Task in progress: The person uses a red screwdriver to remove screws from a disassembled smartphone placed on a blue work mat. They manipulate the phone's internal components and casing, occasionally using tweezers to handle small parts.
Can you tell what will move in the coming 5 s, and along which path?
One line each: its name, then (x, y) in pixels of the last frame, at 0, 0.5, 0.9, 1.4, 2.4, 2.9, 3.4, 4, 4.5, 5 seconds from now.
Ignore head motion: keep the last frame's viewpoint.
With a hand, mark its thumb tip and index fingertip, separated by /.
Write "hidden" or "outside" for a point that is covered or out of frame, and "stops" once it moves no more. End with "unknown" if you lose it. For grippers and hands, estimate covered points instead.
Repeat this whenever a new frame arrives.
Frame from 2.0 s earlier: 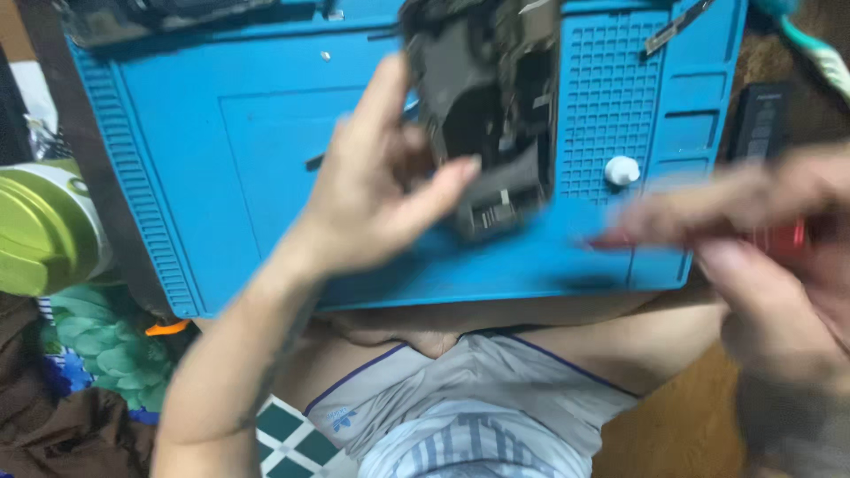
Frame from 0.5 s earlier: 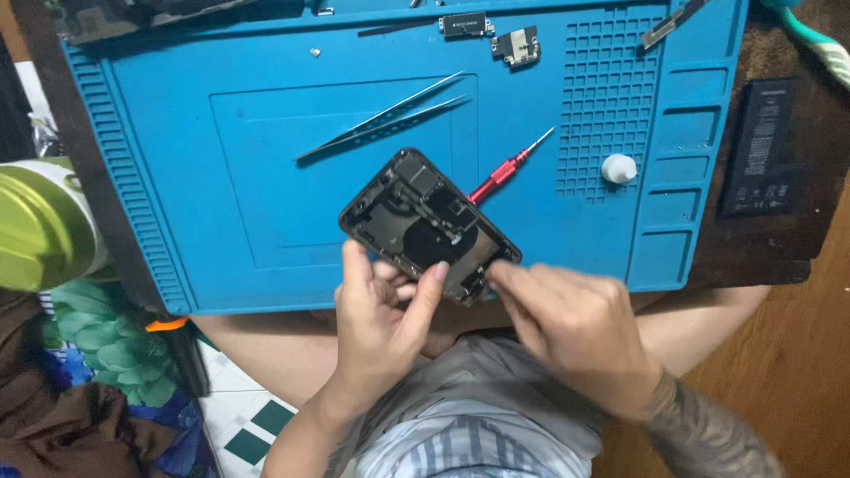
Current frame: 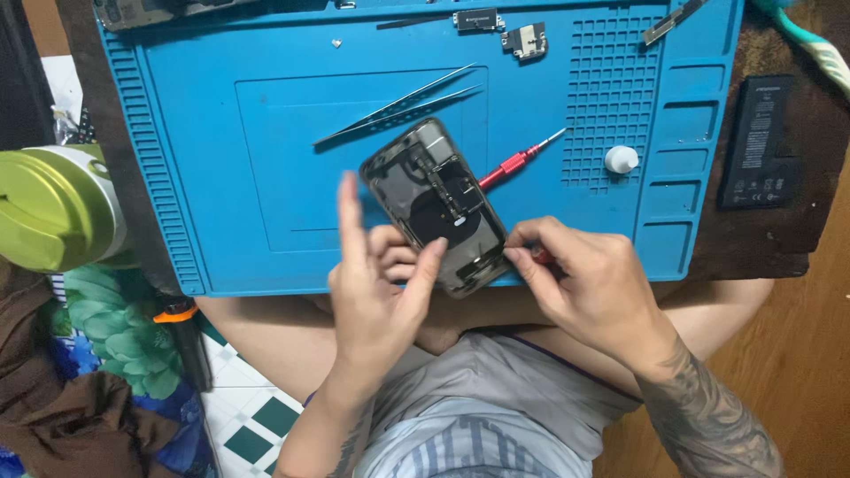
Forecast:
open smartphone chassis: (436, 208) (452, 226) (439, 225) (398, 243) (394, 214) (394, 214) (394, 214) (394, 214) (416, 219) (406, 232)
red precision screwdriver: (542, 255) (546, 266) (549, 275) (553, 286) (570, 379) (598, 371) (777, 251) (729, 237) hidden hidden
red precision screwdriver: (511, 165) (511, 165) (511, 165) (511, 165) (511, 165) (511, 165) (511, 165) (511, 165) (511, 165) (497, 138)
small thin metal bracket: hidden hidden hidden hidden (499, 361) (547, 352) (714, 206) (659, 199) stops
left hand: (439, 244)/(346, 177) (435, 256)/(413, 251) (426, 258)/(406, 261) (375, 262)/(374, 282) (493, 367)/(486, 369) (541, 352)/(531, 356) (524, 331)/(515, 313) (459, 308)/(444, 296) (442, 276)/(426, 180) (458, 285)/(431, 207)
right hand: (512, 252)/(514, 250) (505, 273)/(506, 268) (478, 273)/(487, 273) (517, 280)/(515, 289) (517, 377)/(512, 362) (559, 344)/(578, 357) (715, 212)/(723, 212) (695, 211)/(690, 186) (658, 249)/(660, 216) (518, 175)/(543, 168)

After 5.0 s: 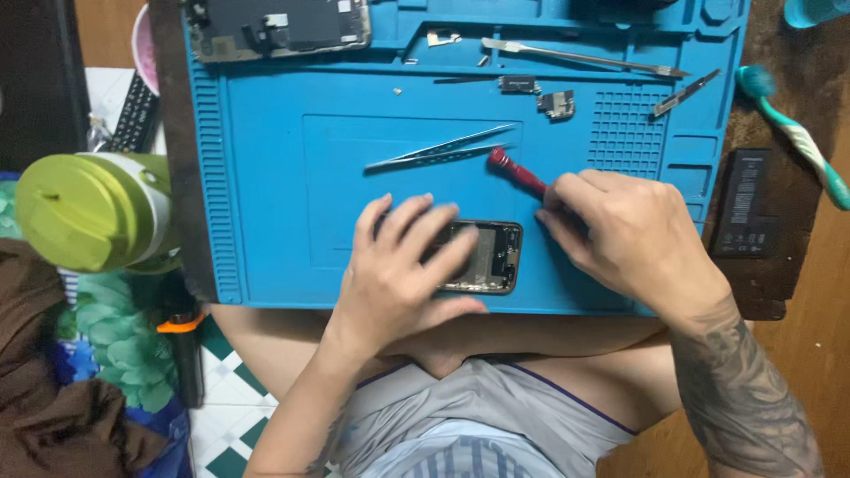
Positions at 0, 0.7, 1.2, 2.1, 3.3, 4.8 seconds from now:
red precision screwdriver: hidden (656, 249) (408, 131) (668, 246) (582, 264) (502, 265)
red precision screwdriver: (529, 181) (555, 167) stops
left hand: (494, 306)/(471, 235) (497, 289)/(494, 247) (494, 287)/(488, 253) (497, 297)/(491, 242) (497, 283)/(489, 240) (482, 273)/(484, 236)
right hand: (544, 213)/(567, 209) (625, 249)/(645, 209) (442, 127)/(415, 115) (649, 264)/(663, 232) (545, 260)/(614, 274) (502, 265)/(497, 254)

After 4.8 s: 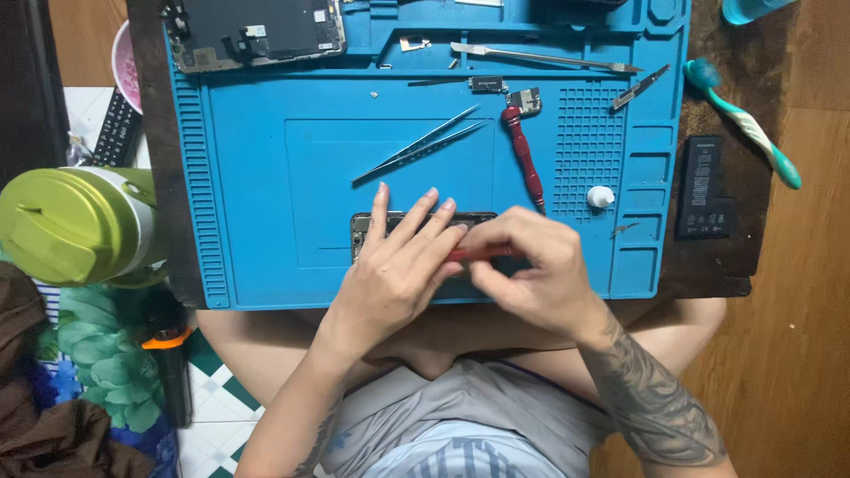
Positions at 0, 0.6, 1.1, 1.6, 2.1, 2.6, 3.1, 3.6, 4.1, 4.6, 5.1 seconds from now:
red precision screwdriver: (481, 252) (285, 131) (299, 150) stops
red precision screwdriver: (525, 159) (574, 205) (558, 225) (528, 252) (518, 240) (512, 241) (646, 249) (595, 281) (580, 304) (581, 276) (516, 87)
left hand: (463, 262)/(463, 226) (286, 147)/(277, 134) (486, 276)/(464, 222) (483, 272)/(463, 222) (484, 273)/(463, 221) (484, 274)/(463, 221) (488, 276)/(463, 223) (486, 282)/(502, 254) (454, 258)/(437, 266) (186, 139)/(212, 135) (474, 114)/(448, 99)
right hand: (480, 252)/(474, 241) (552, 215)/(616, 177) (532, 237)/(594, 218) (507, 250)/(524, 254) (501, 245)/(546, 247) (510, 250)/(547, 250) (600, 239)/(660, 251) (549, 221)/(545, 232) (558, 244)/(538, 213) (558, 209)/(541, 200) (516, 97)/(538, 82)

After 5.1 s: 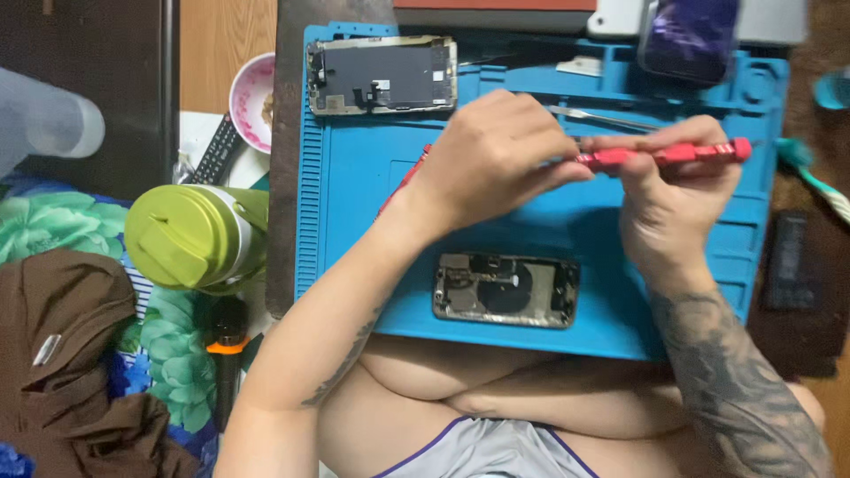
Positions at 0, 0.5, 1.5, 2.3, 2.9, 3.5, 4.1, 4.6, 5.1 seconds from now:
red precision screwdriver: (404, 183) (400, 188) (394, 196) (632, 216) (603, 215) (606, 228) (574, 241) (583, 247) (682, 295)
red precision screwdriver: (653, 157) (657, 141) (503, 158) stops
left hand: (593, 173)/(565, 156) (539, 116)/(506, 138) (304, 28)/(351, 84) (465, 341)/(464, 251) (517, 313)/(509, 241) (517, 312)/(507, 237) (516, 311)/(506, 238) (516, 313)/(508, 240) (545, 320)/(534, 260)
right hand: (631, 160)/(646, 146) (671, 138)/(658, 130) (424, 154)/(417, 153) (610, 231)/(651, 196) (579, 230)/(657, 172) (579, 239)/(640, 208) (552, 248)/(587, 251) (578, 252)/(609, 237) (633, 290)/(722, 256)

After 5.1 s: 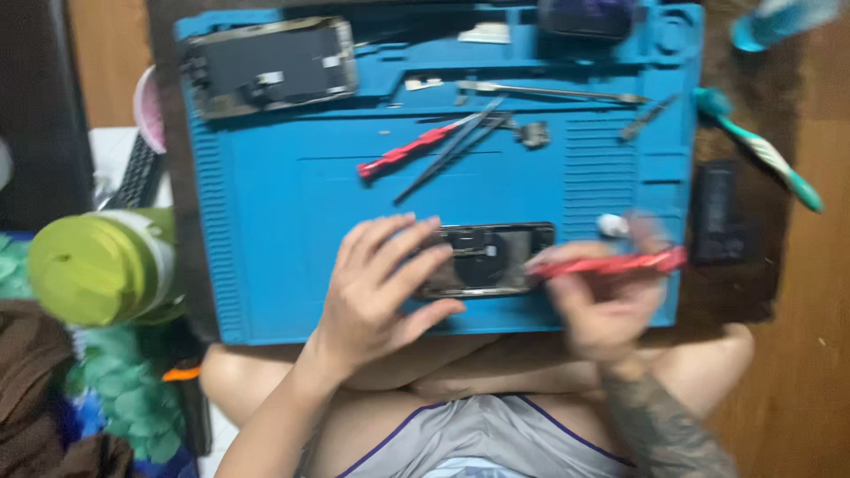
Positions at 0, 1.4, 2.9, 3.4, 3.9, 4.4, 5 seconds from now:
red precision screwdriver: (604, 264) (775, 298) (483, 218) (457, 232) (460, 227) (459, 227) (556, 244)
left hand: (468, 312)/(448, 252) (652, 164)/(662, 141) (456, 304)/(432, 236) (455, 306)/(431, 236) (454, 305)/(431, 238) (455, 309)/(431, 237) (465, 279)/(436, 231)
right hand: (556, 266)/(633, 221) (750, 283)/(801, 285) (464, 231)/(514, 204) (438, 244)/(470, 237) (446, 242)/(473, 218) (446, 237)/(484, 209) (500, 254)/(607, 201)

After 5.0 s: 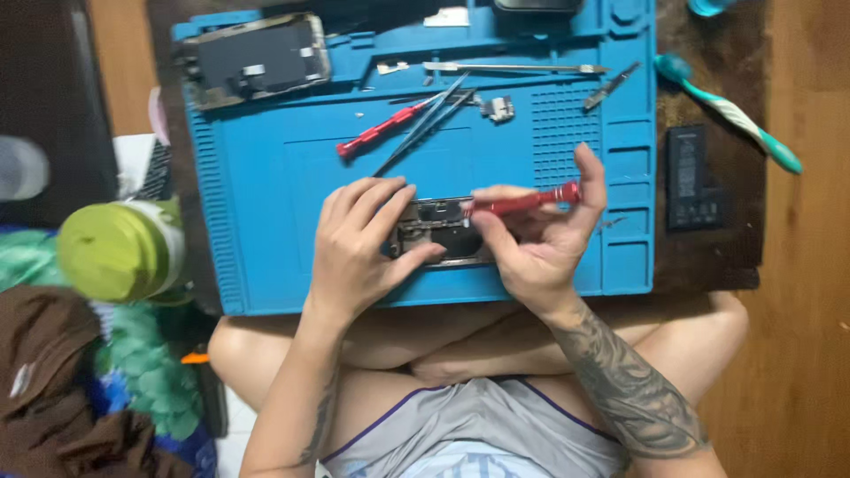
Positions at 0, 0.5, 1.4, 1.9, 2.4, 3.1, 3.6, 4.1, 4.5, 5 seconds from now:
red precision screwdriver: (521, 202) (464, 181) (436, 186) (552, 178) (460, 186) (481, 180) (532, 179) (501, 180) (557, 188) (637, 198)
left hand: (443, 243)/(413, 197) (456, 272)/(413, 194) (454, 276)/(410, 194) (453, 281)/(409, 195) (452, 281)/(408, 194) (448, 275)/(407, 192) (495, 233)/(490, 227) (667, 106)/(661, 128) (658, 84)/(651, 101) (429, 230)/(403, 223)
right hand: (472, 216)/(562, 155) (437, 196)/(490, 142) (417, 202)/(437, 157) (514, 186)/(549, 165) (442, 205)/(489, 151) (452, 203)/(517, 141) (508, 200)/(577, 140) (499, 205)/(542, 139) (475, 240)/(524, 172) (582, 214)/(626, 158)

